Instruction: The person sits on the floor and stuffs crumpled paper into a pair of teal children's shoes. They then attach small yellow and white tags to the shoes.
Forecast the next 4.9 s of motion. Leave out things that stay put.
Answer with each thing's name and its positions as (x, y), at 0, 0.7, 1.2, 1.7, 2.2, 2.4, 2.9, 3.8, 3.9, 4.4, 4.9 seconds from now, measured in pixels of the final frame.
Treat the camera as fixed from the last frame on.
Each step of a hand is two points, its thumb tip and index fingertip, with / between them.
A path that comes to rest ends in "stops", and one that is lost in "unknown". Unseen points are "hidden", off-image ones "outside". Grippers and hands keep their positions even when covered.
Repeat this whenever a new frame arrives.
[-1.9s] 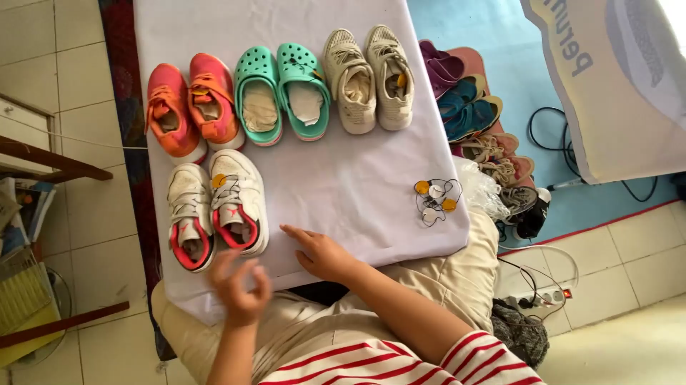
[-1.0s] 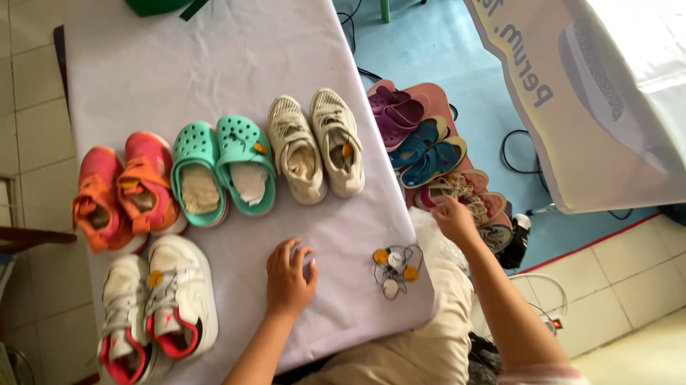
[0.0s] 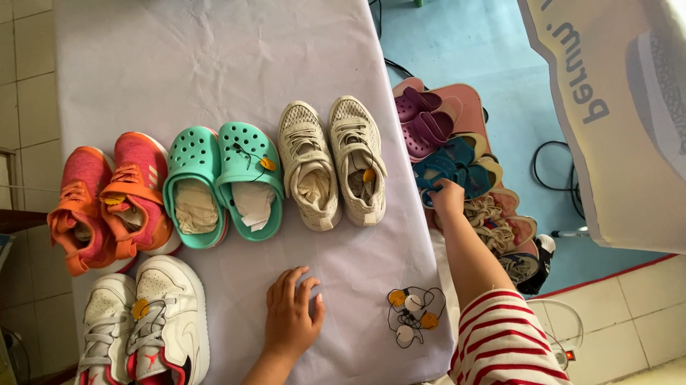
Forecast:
teal children's sandal (left shoe): (448, 159) (455, 189) (462, 200) outside outside outside (256, 374) (235, 367) (236, 362) (236, 357) (242, 350)
teal children's sandal (right shoe): (475, 179) (465, 233) (477, 371) hidden outside outside outside outside outside (263, 382) (278, 362)
left hand: (317, 296)/(316, 285) (319, 295)/(316, 285) (318, 295)/(314, 284) (288, 300)/(297, 293) (251, 377)/(254, 355) outside/(259, 381) outside/(284, 374) outside/(272, 374) outside/(269, 378) outside/(274, 366) outside/(271, 378)
right hand: (430, 192)/(435, 186) (470, 201)/(471, 202) (488, 217)/(490, 210) outside outside outside (341, 363)/(351, 337) (328, 355)/(320, 341) (324, 352)/(319, 339) stops

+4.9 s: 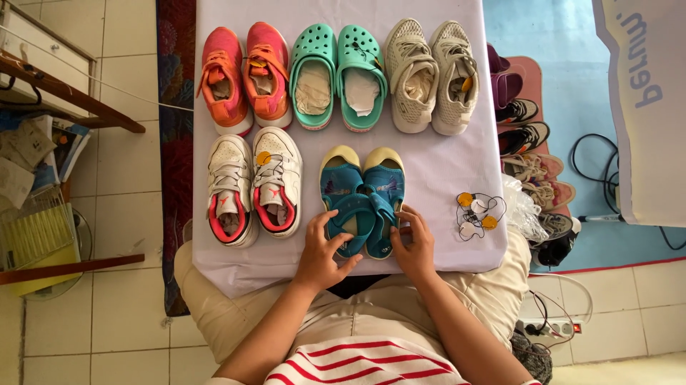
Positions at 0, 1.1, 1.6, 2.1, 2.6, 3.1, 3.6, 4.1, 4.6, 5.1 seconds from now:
clear plastic bag of paper: hidden hidden hidden hidden hidden hidden (183, 231) (195, 237) (165, 256) (111, 279)
left hand: (361, 256)/(350, 239) (358, 249)/(350, 233) (356, 251)/(349, 235) (354, 252)/(347, 236) (357, 252)/(349, 236) (355, 253)/(346, 232) (150, 214)/(150, 206) (187, 235)/(201, 247) (136, 264)/(130, 259) (68, 285)/(49, 265)
right hand: (394, 229)/(396, 215) (455, 217)/(478, 202) (465, 219)/(482, 203) (459, 224)/(469, 231) (465, 227)/(473, 226) (478, 229)/(482, 221) (484, 234)/(489, 224) (486, 242)/(496, 226) (472, 223)/(471, 214) (359, 246)/(352, 242)

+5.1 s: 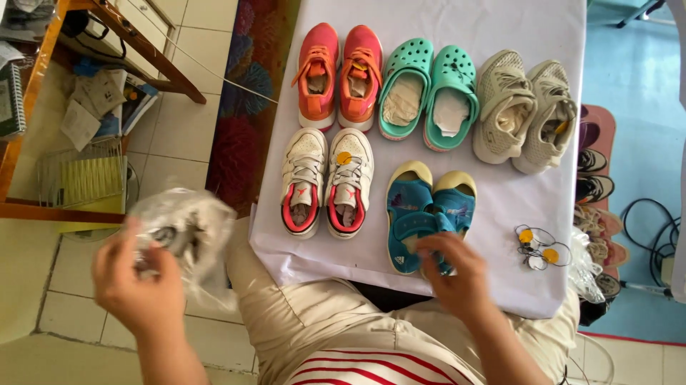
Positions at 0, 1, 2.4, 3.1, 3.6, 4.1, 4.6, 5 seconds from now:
clear plastic bag of paper: (184, 244) (248, 278) (285, 295) (298, 290) (301, 289) (297, 292) (294, 289) (305, 289)
beige crumpled paper wad: hidden hidden (358, 272) (436, 226) (470, 205) stops
left hand: (147, 243)/(137, 221) (337, 299)/(338, 260) (311, 290)/(308, 247) (287, 286)/(290, 244) (290, 285)/(296, 245) (334, 306)/(344, 261) (345, 306)/(352, 260) (301, 290)/(308, 250)
right hand: (425, 254)/(418, 248) (269, 269)/(262, 229) (350, 288)/(344, 270) (506, 216)/(511, 209) (521, 223)/(522, 217) (330, 296)/(316, 280) (334, 292)/(326, 284) (378, 285)/(370, 271)

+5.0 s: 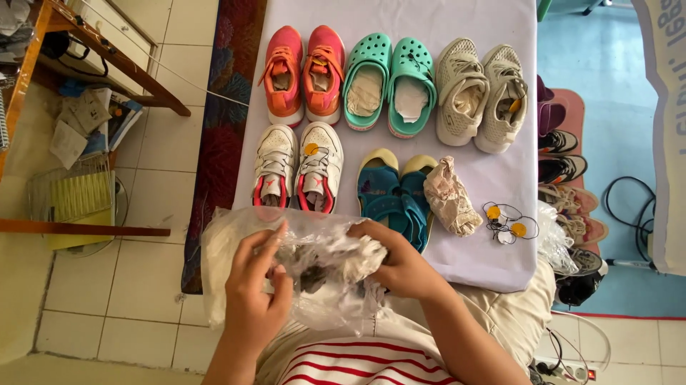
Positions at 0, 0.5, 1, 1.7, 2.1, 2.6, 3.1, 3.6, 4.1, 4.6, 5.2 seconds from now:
clear plastic bag of paper: (284, 267) (281, 267) (108, 229) (211, 229) (218, 225) (216, 225) (218, 221) stops
white crumpled paper wad: (348, 257) (367, 247) (438, 222) (407, 253) (393, 250) (398, 249) (393, 248) (396, 240) (406, 215) (410, 219) (425, 208)
left hand: (280, 268)/(285, 227) (272, 262)/(269, 220) (11, 240)/(12, 206) (209, 229)/(201, 213) (214, 235)/(210, 226) (209, 232)/(213, 244) (212, 227)/(217, 230) (189, 188)/(191, 171) (401, 232)/(412, 168) (386, 204)/(407, 192) (355, 187)/(365, 173)
right hand: (353, 262)/(346, 249) (373, 252)/(364, 229) (447, 238)/(442, 212) (413, 258)/(412, 233) (398, 251)/(398, 230) (404, 252)/(405, 230) (398, 251)/(396, 230) (400, 251)/(405, 223) (405, 234)/(409, 203) (405, 224)/(408, 200) (436, 208)/(443, 194)

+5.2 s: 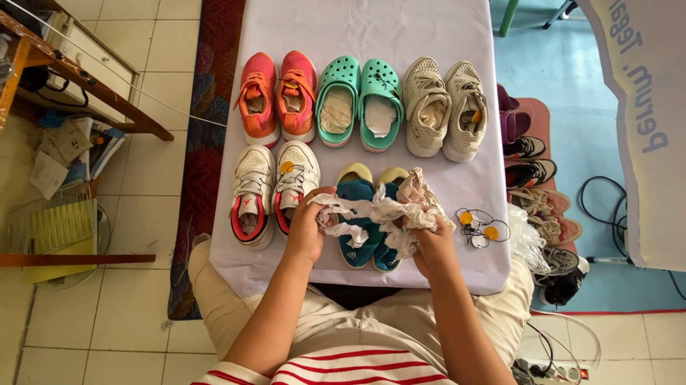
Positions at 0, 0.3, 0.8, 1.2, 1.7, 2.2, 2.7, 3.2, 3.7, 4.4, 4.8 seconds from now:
white crumpled paper wad: (392, 217) (403, 211) (382, 223) (374, 229) (358, 234) (354, 232) (364, 230) (357, 237) (366, 241) (398, 235) (404, 233)
left hand: (325, 202)/(334, 188) (306, 193)/(315, 191) (305, 198)/(309, 214) (349, 214)/(351, 193) (336, 202)/(332, 206) (317, 201)/(318, 196) (375, 216)/(358, 203) (329, 199)/(326, 204) (345, 216)/(360, 213) (403, 248)/(404, 209) (424, 275)/(408, 212)
right hand: (403, 217)/(409, 203) (419, 215)/(425, 203) (398, 227)/(402, 215) (376, 236)/(378, 222) (364, 240)/(360, 213) (370, 247)/(368, 216) (378, 225)/(371, 214) (375, 226)/(364, 223) (389, 220)/(368, 219) (395, 228)/(383, 228) (394, 228)/(388, 223)

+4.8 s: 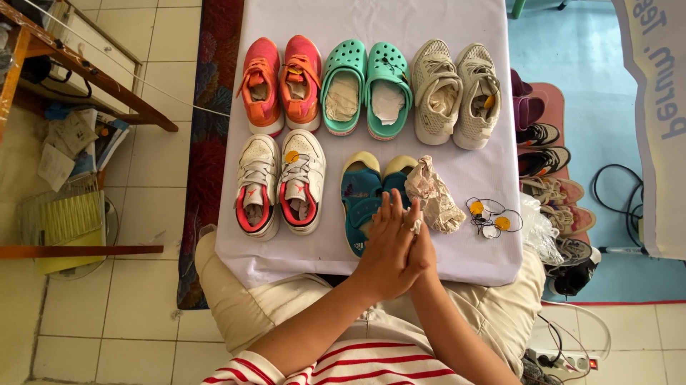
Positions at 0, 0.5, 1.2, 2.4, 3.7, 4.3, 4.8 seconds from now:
teal children's sandal (right shoe): (397, 184) (397, 184) (399, 206) (404, 203) (402, 192) (402, 185) (402, 185)
white crumpled paper wad: (412, 224) (416, 226) (422, 229) (432, 225) (415, 228) (402, 239) (396, 231)
left hand: (433, 266)/(416, 202) (441, 277)/(425, 208) (369, 222)/(364, 191) (366, 227)/(364, 194) (377, 226)/(363, 198) (421, 257)/(414, 212) (410, 229)/(400, 207)
right hand: (401, 218)/(395, 213) (401, 222)/(399, 210) (403, 228)/(416, 231) (422, 235)/(433, 228) (399, 230)/(397, 217) (414, 207)/(385, 201) (422, 212)/(389, 201)

